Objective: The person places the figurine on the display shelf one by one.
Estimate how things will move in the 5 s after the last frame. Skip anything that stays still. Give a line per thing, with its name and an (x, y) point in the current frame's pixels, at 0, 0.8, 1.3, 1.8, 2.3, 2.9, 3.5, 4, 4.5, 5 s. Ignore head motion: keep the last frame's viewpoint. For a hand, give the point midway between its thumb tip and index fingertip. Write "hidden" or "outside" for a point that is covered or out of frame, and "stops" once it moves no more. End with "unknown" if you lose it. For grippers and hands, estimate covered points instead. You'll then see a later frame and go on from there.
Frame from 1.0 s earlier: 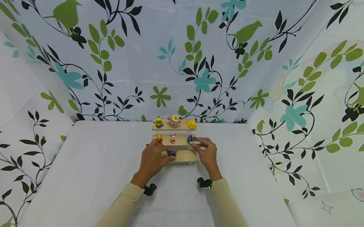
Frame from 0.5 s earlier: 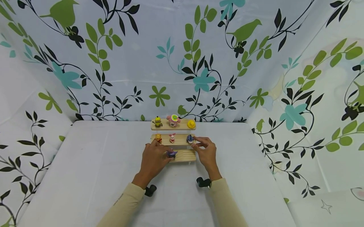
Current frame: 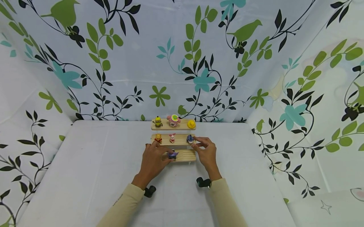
left hand: (170, 156) (162, 151) (148, 146) (144, 149) (145, 151) (143, 148) (146, 145) (148, 147) (141, 148) (142, 145)

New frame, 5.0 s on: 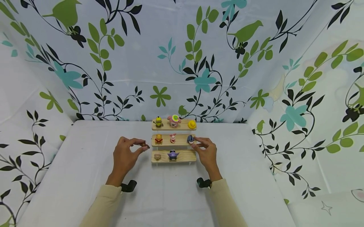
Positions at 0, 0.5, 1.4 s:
small dark brown figurine: (145, 146) (159, 144) (187, 152)
left hand: (143, 145) (157, 144) (186, 151)

